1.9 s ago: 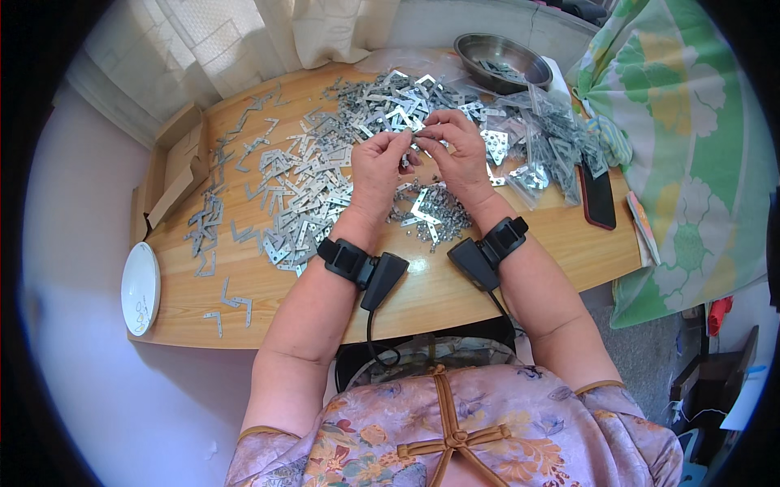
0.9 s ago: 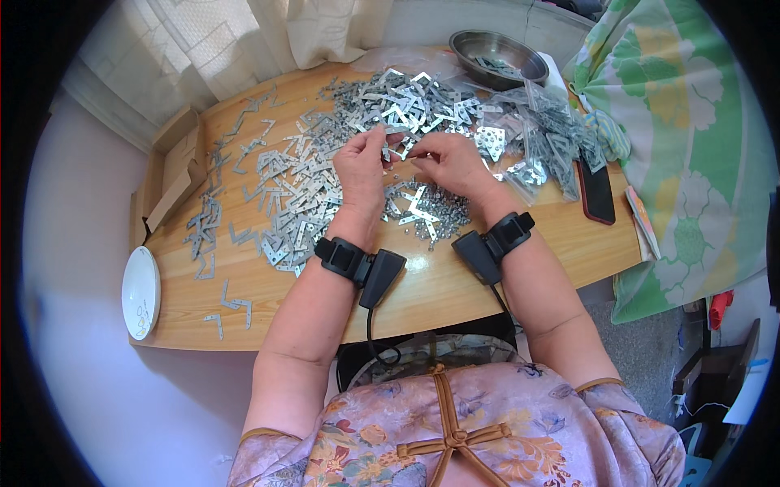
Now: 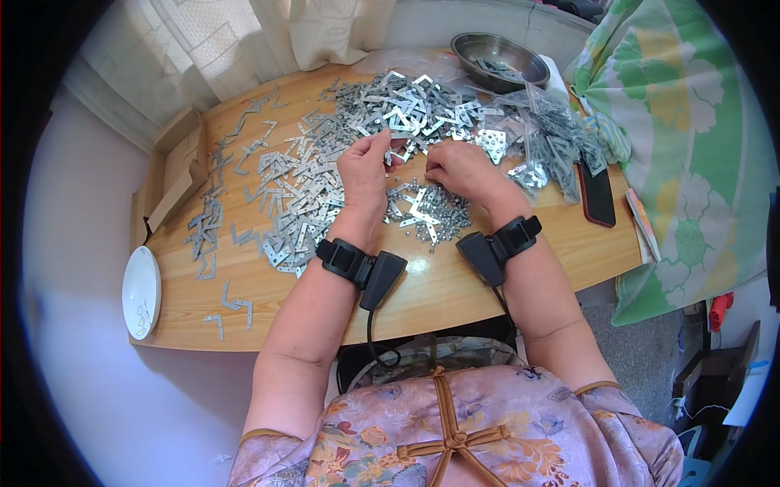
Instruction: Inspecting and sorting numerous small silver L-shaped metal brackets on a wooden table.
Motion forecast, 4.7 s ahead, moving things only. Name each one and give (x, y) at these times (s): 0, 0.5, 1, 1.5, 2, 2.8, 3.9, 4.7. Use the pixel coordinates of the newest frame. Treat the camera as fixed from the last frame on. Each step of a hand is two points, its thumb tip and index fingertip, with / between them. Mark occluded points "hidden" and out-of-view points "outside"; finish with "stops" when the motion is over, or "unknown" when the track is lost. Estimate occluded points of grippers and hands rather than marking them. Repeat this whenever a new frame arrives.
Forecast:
silver L-shaped metal bracket: (395, 139) (395, 138) (402, 139) (409, 143) stops
left hand: (386, 131)/(393, 134) (386, 130)/(396, 137) (392, 132)/(395, 135) (403, 136)/(405, 137) stops
right hand: (431, 173)/(434, 170) (434, 176)/(432, 173) (424, 145)/(427, 140) stops

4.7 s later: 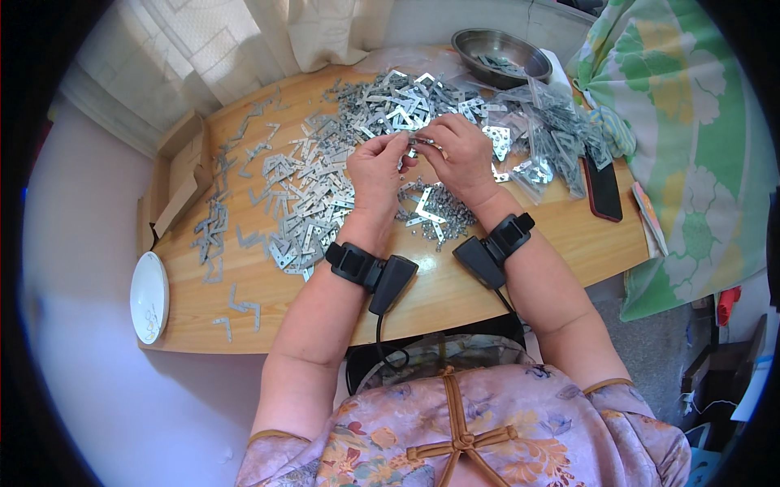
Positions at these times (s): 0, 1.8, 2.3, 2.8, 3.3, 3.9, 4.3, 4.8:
silver L-shaped metal bracket: (412, 140) (410, 142) (410, 143) (414, 140) (422, 133) stops
right hand: (424, 144)/(430, 141) (421, 142)/(423, 141) (420, 145)/(426, 140) (421, 144)/(424, 138) (427, 129)/(425, 122) (426, 128)/(425, 137) (431, 124)/(422, 140) (428, 126)/(421, 145)

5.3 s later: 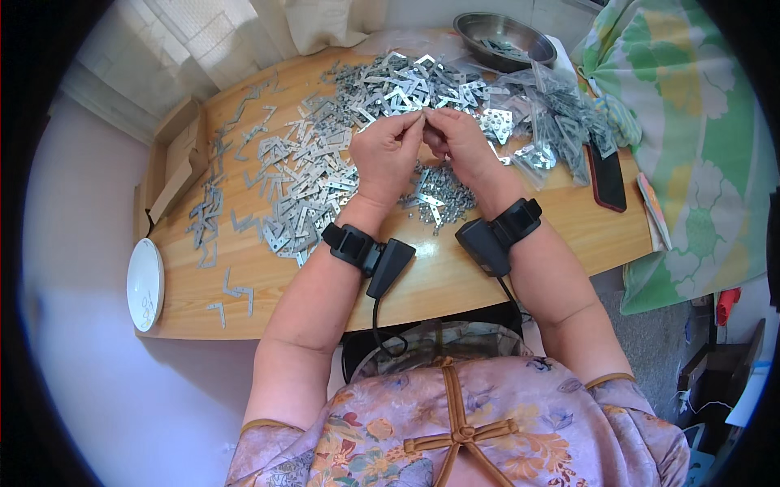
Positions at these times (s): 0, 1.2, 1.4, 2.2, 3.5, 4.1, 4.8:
silver L-shaped metal bracket: (424, 114) (409, 115) (397, 117) (400, 118) (405, 117) (409, 120) (412, 119)
left hand: (419, 121)/(417, 115) (400, 110)/(409, 118) (393, 109)/(404, 117) (390, 111)/(400, 113) (392, 113)/(399, 114) (398, 113)/(403, 114) (404, 113)/(408, 115)
right hand: (427, 110)/(424, 128) (423, 119)/(423, 123) (430, 149)/(431, 143) (429, 143)/(430, 140) (425, 122)/(427, 115) (424, 123)/(432, 117) (422, 125)/(433, 120)

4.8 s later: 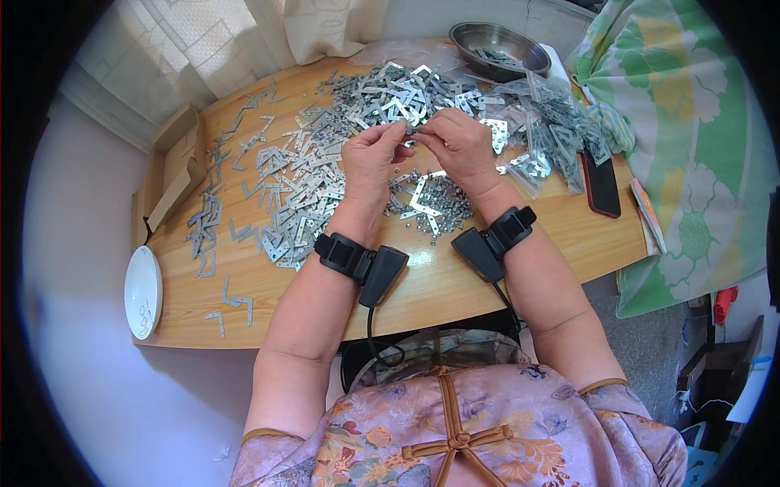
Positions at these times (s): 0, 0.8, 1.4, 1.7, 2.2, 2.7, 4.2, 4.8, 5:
silver L-shaped metal bracket: (409, 130) (412, 131) (421, 123) (426, 120) (430, 119) (422, 125) (415, 131) stops
left hand: (402, 124)/(405, 126) (404, 125)/(411, 127) (417, 129)/(421, 122) (421, 131)/(424, 119) (427, 135)/(424, 119) (414, 131)/(417, 121) (410, 130)/(411, 129) (411, 133)/(412, 132) (413, 135)/(415, 135)
right hand: (419, 136)/(429, 131) (422, 135)/(428, 131) (428, 122)/(435, 128) (430, 118)/(432, 129) (432, 112)/(433, 130) (429, 116)/(428, 136) (423, 136)/(430, 132) (424, 142)/(430, 136) (424, 145)/(431, 136)

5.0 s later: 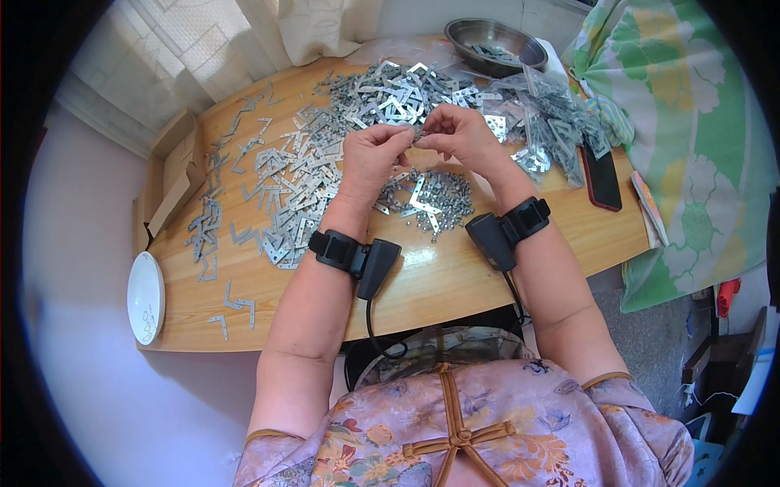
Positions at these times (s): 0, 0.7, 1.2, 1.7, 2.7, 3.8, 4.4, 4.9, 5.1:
silver L-shaped metal bracket: (417, 134) (413, 129) (416, 124) (423, 119) (429, 117) (424, 124) (417, 127) (411, 124) (409, 128)
left hand: (411, 133)/(413, 133) (406, 126)/(411, 126) (408, 125)/(414, 118) (419, 129)/(419, 117) (424, 134)/(422, 119) (418, 131)/(418, 122) (413, 127)/(416, 122) (397, 120)/(406, 121) (398, 122)/(408, 125)
right hand: (421, 143)/(429, 134) (422, 126)/(426, 121) (427, 115)/(431, 121) (425, 114)/(427, 130) (433, 107)/(429, 131) (430, 110)/(426, 132) (429, 112)/(425, 135) (428, 112)/(423, 127) (422, 120)/(422, 128)

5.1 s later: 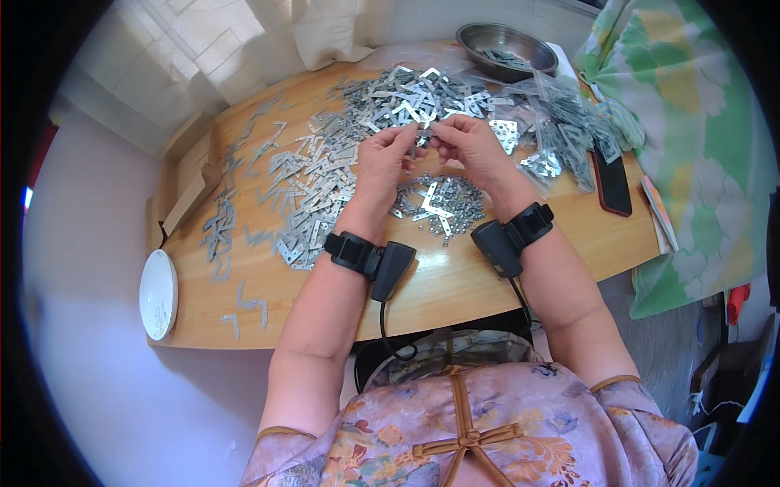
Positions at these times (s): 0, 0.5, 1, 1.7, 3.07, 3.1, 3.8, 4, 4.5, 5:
silver L-shaped metal bracket: hidden hidden hidden hidden hidden hidden hidden (414, 151) (401, 142) (403, 155)
left hand: (412, 127)/(421, 130) (378, 127)/(375, 131) (352, 171)/(343, 151) (352, 170)/(347, 158) (344, 188)/(347, 174) (342, 190)/(345, 173) (394, 194)/(392, 164) (412, 158)/(406, 161) (392, 126)/(401, 129) (398, 133)/(403, 139)
right hand: (436, 125)/(435, 133) (446, 111)/(436, 112) (421, 148)/(422, 153) (422, 150)/(423, 157) (438, 196)/(434, 186) (438, 196)/(434, 186) (428, 167)/(430, 165) (423, 160)/(425, 162) (426, 159)/(420, 153) (430, 175)/(430, 170)

